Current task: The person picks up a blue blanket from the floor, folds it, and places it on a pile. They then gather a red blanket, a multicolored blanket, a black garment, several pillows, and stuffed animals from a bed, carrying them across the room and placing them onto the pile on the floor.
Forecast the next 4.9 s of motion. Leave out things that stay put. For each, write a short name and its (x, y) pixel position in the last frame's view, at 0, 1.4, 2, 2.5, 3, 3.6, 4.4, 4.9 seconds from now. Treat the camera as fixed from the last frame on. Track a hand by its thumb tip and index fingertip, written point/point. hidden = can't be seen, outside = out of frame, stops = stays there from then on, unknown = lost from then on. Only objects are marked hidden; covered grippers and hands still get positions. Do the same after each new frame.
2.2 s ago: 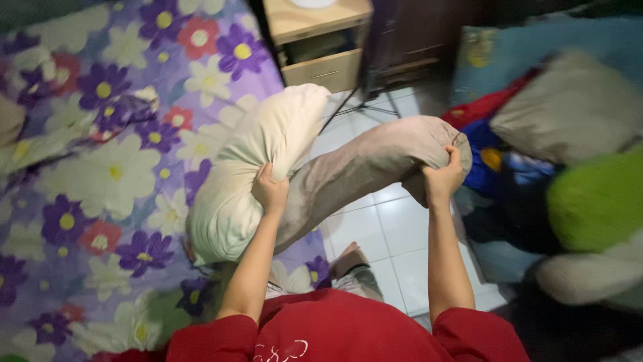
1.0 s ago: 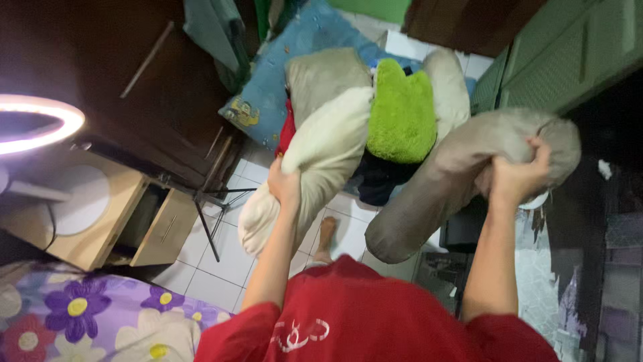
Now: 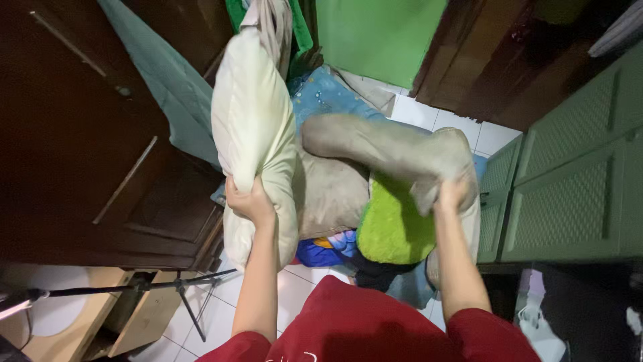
cream white pillow: (256, 151) (408, 141) (383, 166) (363, 172) (363, 172) hidden hidden hidden
gray-brown bolster: (392, 149) (463, 199) (463, 199) (463, 199) hidden hidden hidden hidden
left hand: (257, 175)/(243, 174) (392, 195)/(394, 189) (339, 215)/(339, 208) (275, 292)/(267, 291) outside outside outside outside
right hand: (448, 174)/(464, 168) (431, 169)/(409, 164) (363, 183)/(360, 180) (279, 246)/(275, 248) outside outside outside outside

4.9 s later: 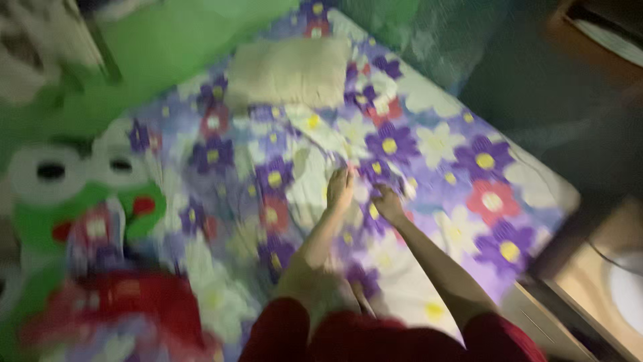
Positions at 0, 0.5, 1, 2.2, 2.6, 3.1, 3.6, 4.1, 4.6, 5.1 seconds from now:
beige rectangular pillow: (289, 72) (289, 72) (289, 72) (307, 155) (364, 215) (418, 288) (398, 286) outside outside outside
left hand: (352, 173)/(352, 171) (318, 166)/(310, 142) (317, 177)/(312, 153) (332, 209)/(330, 202) (348, 263)/(349, 261) (325, 234)/(311, 229) (346, 254)/(333, 249) (408, 284)/(400, 268) outside outside
right hand: (372, 195)/(373, 181) (348, 152)/(353, 140) (338, 130)/(347, 116) (372, 216)/(370, 214) (441, 287)/(438, 286) outside (459, 350)/outside outside outside outside

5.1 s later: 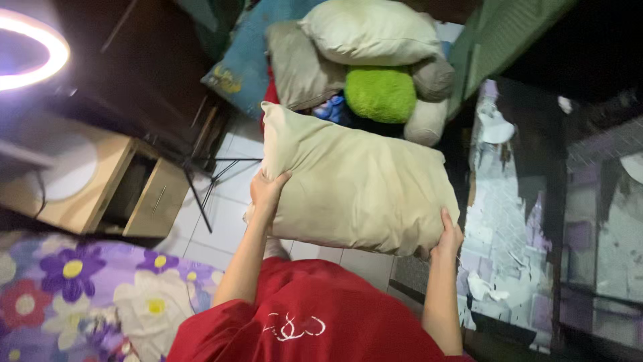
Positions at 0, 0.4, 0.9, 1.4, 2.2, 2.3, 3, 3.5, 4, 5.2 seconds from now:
beige rectangular pillow: (357, 186) (383, 174) (379, 104) (370, 51) outside outside outside outside outside hidden
left hand: (288, 174)/(276, 169) (316, 132)/(305, 128) (312, 43)/(303, 43) outside outside outside (328, 4)/(311, 11) (312, 104)/(300, 119) (334, 210)/(328, 228) outside
right hand: (444, 210)/(444, 208) (470, 188)/(472, 188) (455, 90)/(458, 94) outside outside outside outside (316, 70)/(308, 69) (313, 168)/(302, 171) (250, 357)/outside

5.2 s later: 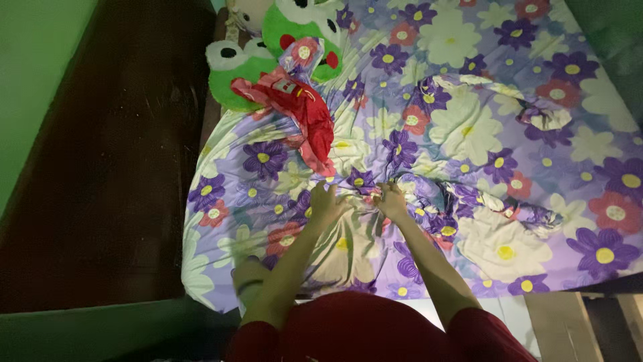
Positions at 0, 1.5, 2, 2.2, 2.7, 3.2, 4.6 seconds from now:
green frog cushion: (303, 35) (303, 35) (297, 42) (295, 47) (294, 96) (329, 148) (355, 209)
green frog cushion: (239, 72) (239, 72) (239, 72) (239, 72) (239, 72) (257, 89) (300, 154)
red ruffled cloth: (299, 111) (299, 111) (299, 111) (299, 111) (299, 111) (264, 150) (267, 207)
purple floral pillowcase: (299, 58) (299, 58) (301, 79) (303, 87) (320, 128) (311, 194) (288, 269)
left hand: (348, 200)/(335, 182) (267, 105)/(260, 90) (270, 118)/(255, 98) (264, 111)/(254, 89) (261, 118)/(258, 102) (270, 130)/(272, 124) (282, 151)/(288, 155)
right hand: (374, 196)/(378, 181) (297, 96)/(302, 84) (285, 74)/(287, 62) (286, 86)/(287, 80) (302, 133)/(301, 127) (361, 182)/(366, 178) (339, 262)/(343, 253)

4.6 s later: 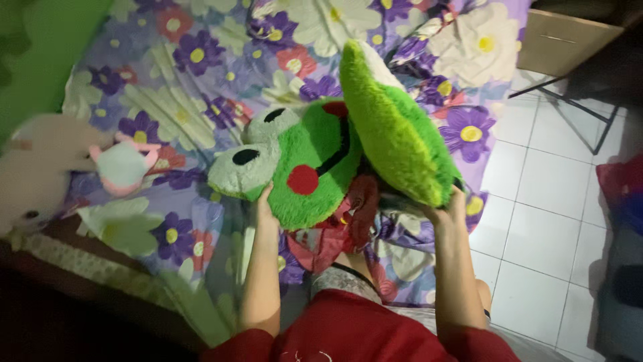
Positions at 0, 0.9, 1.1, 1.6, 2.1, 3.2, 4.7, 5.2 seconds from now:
green frog cushion: (397, 131) (642, 246) outside outside outside outside outside outside
green frog cushion: (291, 163) (465, 128) (557, 140) outside outside outside outside outside
red ruffled cloth: (337, 231) (359, 185) stops
purple floral pillowcase: (407, 236) (399, 221) stops
left hand: (272, 183)/(277, 179) (455, 158)/(433, 149) (506, 148)/(489, 132) outside outside outside outside outside
right hand: (443, 179)/(433, 170) (631, 261)/(637, 261) outside outside outside outside outside outside

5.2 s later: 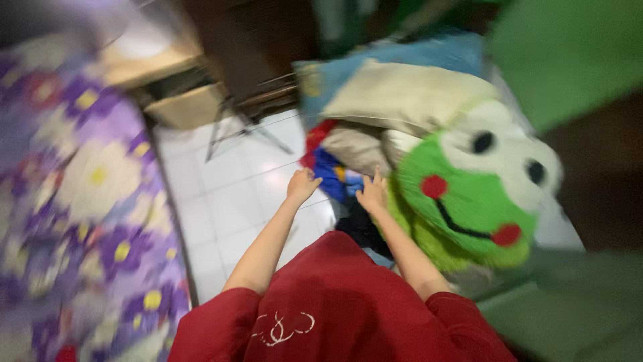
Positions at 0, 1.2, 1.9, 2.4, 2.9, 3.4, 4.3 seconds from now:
left hand: (321, 181)/(312, 176) outside outside outside outside outside outside
right hand: (359, 192)/(364, 177) (103, 323)/(82, 320) outside outside outside outside outside

